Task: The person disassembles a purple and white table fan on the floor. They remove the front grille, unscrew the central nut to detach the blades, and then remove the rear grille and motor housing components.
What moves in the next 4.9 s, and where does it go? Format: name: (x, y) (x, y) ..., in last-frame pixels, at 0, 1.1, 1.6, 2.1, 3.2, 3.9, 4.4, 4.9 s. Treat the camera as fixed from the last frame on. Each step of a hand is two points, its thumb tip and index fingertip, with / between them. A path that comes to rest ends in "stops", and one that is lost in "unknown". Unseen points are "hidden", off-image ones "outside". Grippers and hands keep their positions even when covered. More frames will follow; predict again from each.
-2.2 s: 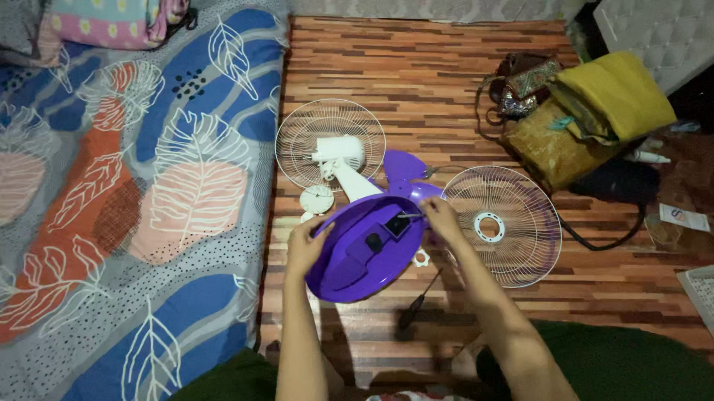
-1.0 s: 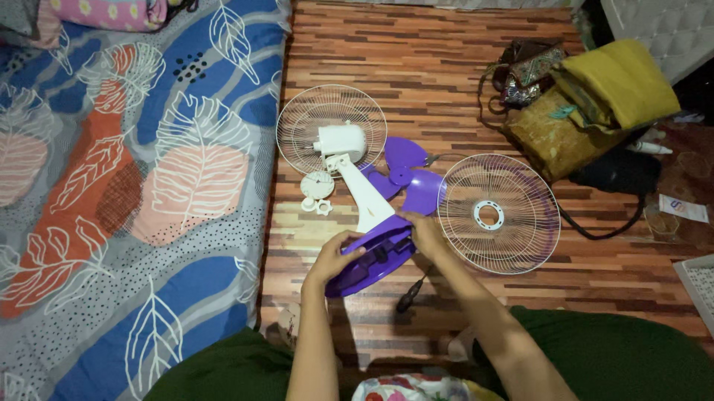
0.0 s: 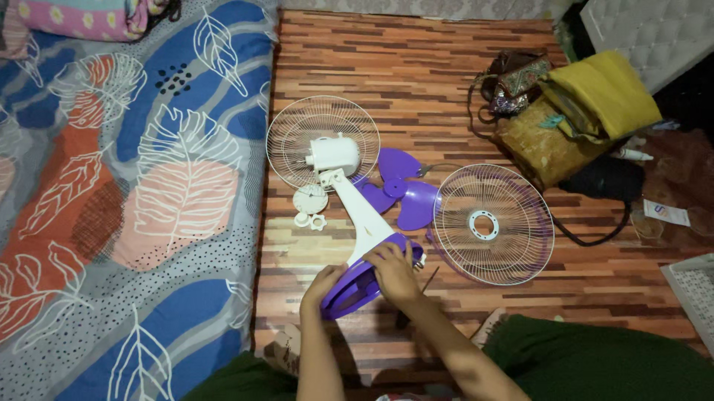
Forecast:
purple round fan base: (368, 278) (380, 274) (379, 271) (379, 266) (378, 280) (381, 232) (380, 223) (378, 233)
white fan stand with motor: (357, 209) (359, 213) (357, 208) (356, 204) (324, 205) (310, 202) (305, 205) (303, 210)
left hand: (345, 264)/(348, 270) (385, 227)/(356, 225) (381, 223)/(356, 223) (379, 222)/(363, 220) (323, 190)/(312, 185) (291, 185)/(298, 189) (287, 191)/(294, 195) (286, 197)/(296, 202)
right hand: (377, 270)/(365, 258) (414, 247)/(404, 237) (419, 252)/(407, 240) (410, 247)/(403, 244) (415, 250)/(395, 233) (372, 288)/(379, 290) (377, 282)/(382, 282) (368, 287)/(373, 287)

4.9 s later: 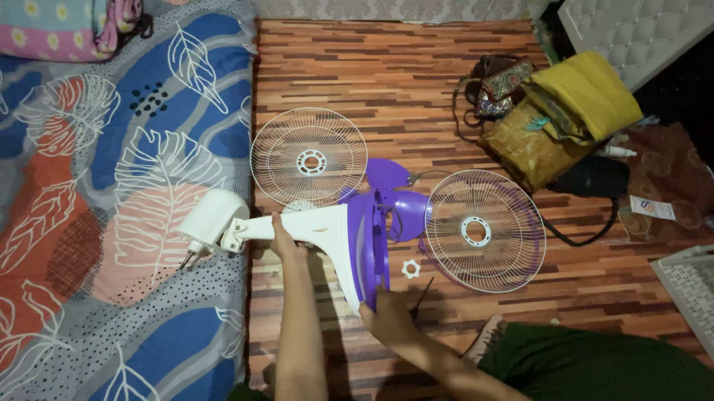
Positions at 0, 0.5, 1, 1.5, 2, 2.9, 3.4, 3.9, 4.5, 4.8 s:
purple round fan base: (369, 247) (369, 269) (369, 272) (374, 265) (372, 265) (368, 242) (367, 241) (372, 237) (360, 244) (361, 247)
left hand: (274, 214)/(284, 218) (274, 218)/(285, 223) (272, 219)/(284, 224) (275, 212)/(287, 219) (272, 213)/(284, 218) (265, 208)/(275, 212) (265, 207)/(274, 212) (332, 218)/(347, 218) (317, 222)/(334, 217) (320, 225)/(336, 221)
right hand: (362, 305)/(367, 304) (382, 250)/(380, 259) (374, 225)/(365, 222) (374, 203)/(368, 203) (375, 259)/(390, 227) (367, 313)/(362, 297) (368, 312)/(363, 283) (365, 302)/(360, 271) (395, 274)/(384, 277) (392, 274)/(380, 266)

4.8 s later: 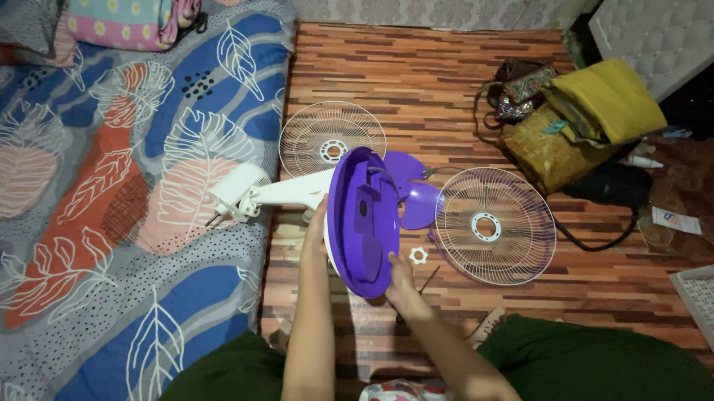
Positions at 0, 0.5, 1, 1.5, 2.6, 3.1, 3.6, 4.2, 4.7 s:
purple round fan base: (364, 222) (366, 222) (385, 220) (435, 204) (415, 224) (397, 228) (423, 211) (413, 195) (368, 222)
white fan stand with motor: (297, 190) (297, 192) (304, 192) (307, 196) (324, 235) (274, 210) stops
left hand: (326, 196)/(342, 195) (326, 197)/(340, 195) (328, 199)/(343, 197) (325, 204)/(339, 204) (333, 237)/(335, 244) (361, 218)/(366, 213) (388, 218)/(392, 218) (375, 227)/(383, 228) (312, 192)/(333, 185)
right hand: (391, 250)/(381, 242) (392, 257)/(381, 250) (405, 254)/(391, 250) (434, 246)/(420, 244) (449, 242)/(443, 230) (444, 234)/(441, 221) (456, 238)/(452, 222) (452, 207)/(449, 195) (413, 225)/(411, 208)

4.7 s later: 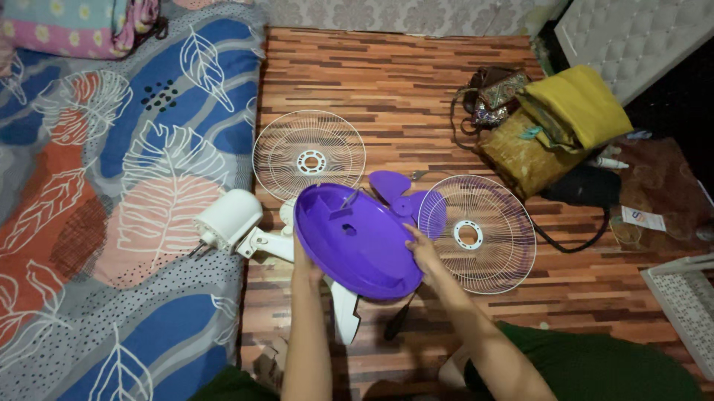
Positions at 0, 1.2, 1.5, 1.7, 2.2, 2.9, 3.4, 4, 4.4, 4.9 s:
purple round fan base: (358, 241) (327, 249) (328, 250) (327, 251) (319, 241) (324, 243) (324, 240) (325, 242) (330, 244) (338, 250)
purple three-blade fan propeller: (403, 206) (403, 206) (403, 206) (394, 180) (416, 163) (409, 150) stops
grey power cord with plug: (349, 202) (349, 202) (349, 202) (349, 202) (349, 202) (349, 202) (390, 212) (380, 181) (375, 123) (382, 95)
left hand: (299, 214)/(320, 205) (271, 242)/(289, 231) (269, 245)/(289, 231) (269, 244)/(288, 231) (265, 248)/(272, 231) (270, 246)/(280, 235) (273, 242)/(285, 232) (272, 244)/(283, 231) (280, 245)/(280, 224) (288, 245)/(284, 222)
right hand: (404, 241)/(401, 223) (421, 224)/(423, 223) (406, 228)/(398, 230) (393, 224)/(391, 219) (437, 201)/(436, 191) (421, 193)/(422, 182) (402, 231)/(402, 229) (398, 198)/(401, 197) (390, 151)/(389, 151) (394, 111)/(395, 112)

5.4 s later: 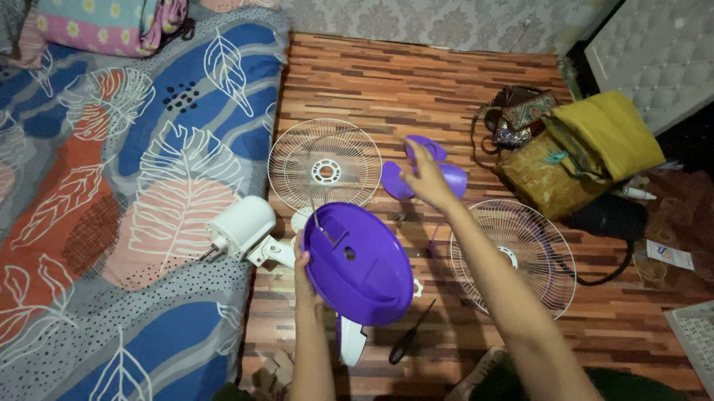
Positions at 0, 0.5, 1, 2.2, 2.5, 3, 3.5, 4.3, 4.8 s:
purple round fan base: (357, 264) (372, 249) (393, 220) (398, 215) (412, 211) (407, 224) (393, 235) (413, 231) (413, 231)
grey power cord with plug: (346, 173) (346, 173) (335, 232) (315, 220) (294, 229) (284, 259) (335, 234) (270, 214) (254, 252)
left hand: (307, 254)/(301, 230) (326, 234)/(313, 225) (331, 232)/(339, 228) (315, 224)/(314, 223) (293, 234)/(293, 234) (280, 258)/(275, 254) (346, 228)/(341, 221) (267, 218)/(275, 211) (252, 246)/(255, 246)
right hand: (401, 172)/(404, 137) (362, 293)/(363, 271) (411, 246)/(414, 225) (424, 243)/(426, 223) (435, 229)/(439, 207) (437, 231)/(441, 210) (421, 246)/(424, 218) (446, 233)/(448, 218) (439, 236)/(442, 219)

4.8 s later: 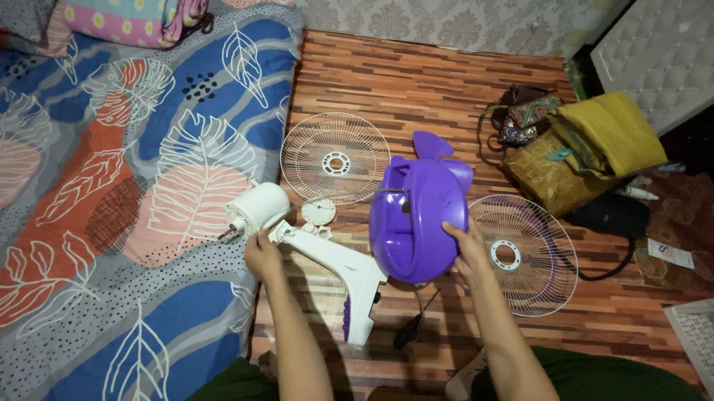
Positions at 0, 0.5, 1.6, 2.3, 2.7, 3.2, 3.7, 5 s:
purple round fan base: (418, 221) (405, 219) (399, 234) (420, 224) (418, 221) (399, 218) (390, 215) (372, 230)
white fan stand with motor: (331, 254) (331, 254) (331, 254) (331, 254) (331, 254) (331, 254) (331, 254) (347, 197)
grey power cord with plug: (266, 234) (306, 225) (343, 214) (311, 213) (287, 253) (275, 284) (258, 286) (261, 310)
left hand: (262, 230)/(264, 231) (312, 234)/(295, 219) (345, 213)/(347, 209) (311, 220)/(315, 219) (284, 261)/(288, 260) (261, 295)/(266, 298) (262, 301)/(244, 306) (299, 272)/(289, 273)
right hand: (444, 225)/(447, 210) (423, 233)/(427, 214) (426, 237)/(428, 220) (452, 229)/(450, 223) (444, 228)/(438, 224) (423, 236)/(425, 226) (406, 262)/(414, 237) (398, 263)/(401, 254)

